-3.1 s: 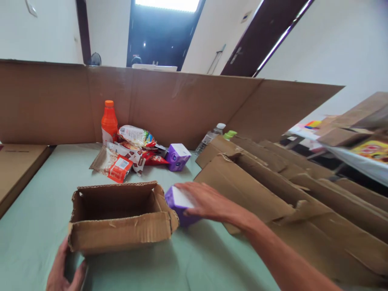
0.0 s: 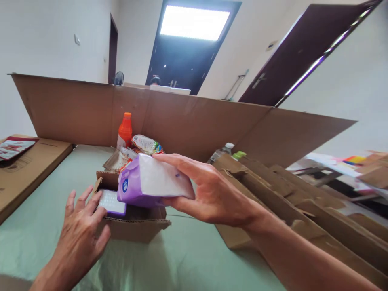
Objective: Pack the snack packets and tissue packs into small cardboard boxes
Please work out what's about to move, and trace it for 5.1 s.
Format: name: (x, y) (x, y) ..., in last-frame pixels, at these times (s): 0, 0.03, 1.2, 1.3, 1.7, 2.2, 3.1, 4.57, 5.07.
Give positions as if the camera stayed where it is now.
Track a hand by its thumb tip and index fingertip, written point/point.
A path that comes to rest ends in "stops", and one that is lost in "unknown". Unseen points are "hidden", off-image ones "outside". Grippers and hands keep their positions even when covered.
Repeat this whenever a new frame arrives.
small cardboard box with clear tape: (132, 214) (133, 214) (128, 208) (127, 209) (121, 210) (119, 213) (121, 219) hidden hidden
purple tissue pack: (155, 181) (154, 182) (140, 207) (138, 202) (138, 202) hidden hidden hidden hidden
left hand: (102, 219)/(106, 216) (102, 219)/(106, 217) (103, 218)/(107, 209) (100, 218)/(101, 200) (102, 213)/(101, 197) (101, 200)/(103, 184) (92, 236)/(98, 211) unknown
right hand: (162, 193)/(148, 158) (161, 194)/(147, 160) (146, 208)/(139, 198) (157, 198)/(150, 191) (155, 217)/(144, 197) (145, 207)/(136, 192) (143, 223)/(131, 200) (113, 210)/(107, 205) (193, 188)/(192, 174)

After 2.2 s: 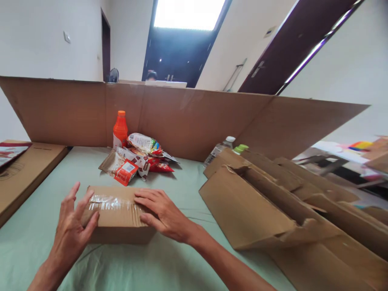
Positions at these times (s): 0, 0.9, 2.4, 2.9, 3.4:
small cardboard box with clear tape: (118, 215) (120, 222) hidden hidden (46, 139)
small brown cardboard box: (255, 206) (255, 206) (255, 206) (255, 206) (187, 211)
left hand: (93, 208)/(94, 190) (83, 249)/(88, 221) unknown
right hand: (139, 213)/(131, 197) (139, 229)/(126, 205) (109, 214)/(103, 209) (191, 188)/(189, 173) (203, 224)/(203, 232)

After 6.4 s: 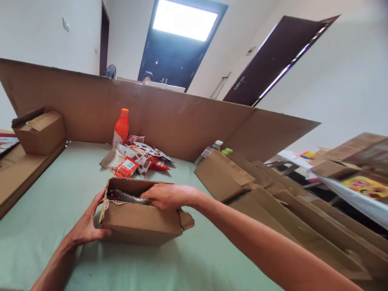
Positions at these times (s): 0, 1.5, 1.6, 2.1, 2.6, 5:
red and white snack bag: (129, 197) (147, 208) (147, 208) (147, 208) hidden hidden
small brown cardboard box: (144, 215) (157, 210) (155, 211) (154, 213) (143, 217) (38, 154)
small brown cardboard box: (222, 175) (222, 175) (222, 175) (222, 175) (222, 175) (190, 209)
left hand: (111, 234)/(108, 189) (123, 222)/(123, 207) (123, 221)/(121, 202) (119, 207)/(119, 187) (121, 230)/(126, 205) (112, 237)/(114, 207)
right hand: (152, 202)/(142, 208) (181, 232)/(177, 230) (178, 234)/(168, 212) (167, 206)/(163, 180) (161, 238)/(150, 209) (208, 226)/(204, 233)

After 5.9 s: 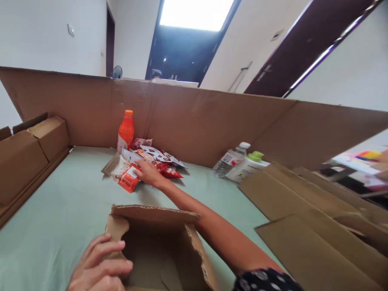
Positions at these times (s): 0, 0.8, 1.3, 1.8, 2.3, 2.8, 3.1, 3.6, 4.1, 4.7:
small brown cardboard box: (159, 251) (156, 261) (156, 261) (156, 261) (158, 265) (151, 252) (155, 260) (160, 250) (162, 246) (161, 264)
orange and beige snack pouch: (123, 172) (214, 171) hidden hidden (161, 246) (128, 258) (132, 251) (170, 265) stops
right hand: (135, 172)/(132, 167) (228, 167)/(219, 167) outside outside (163, 230)/(159, 236) (139, 266)/(143, 271) (135, 253)/(142, 261) (250, 283)/(216, 248) (225, 283)/(203, 251) (213, 275)/(195, 256)

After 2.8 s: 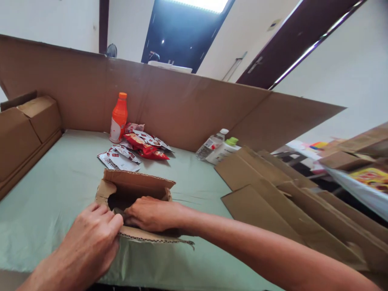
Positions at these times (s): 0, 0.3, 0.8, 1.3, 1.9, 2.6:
small brown cardboard box: (138, 207) (141, 212) (145, 205) (147, 201) (145, 212) (145, 206)
orange and beige snack pouch: (120, 215) (123, 210) (151, 207) stops
left hand: (109, 228)/(114, 241) (110, 229)/(116, 241) (104, 229)/(108, 202) (110, 211)/(116, 193) (97, 237)/(114, 239) (106, 213)/(113, 212)
right hand: (128, 222)/(131, 226) (126, 213)/(131, 220) (204, 215)/(186, 200) (189, 222)/(177, 205) (182, 219)/(171, 209) (172, 194)/(172, 169)

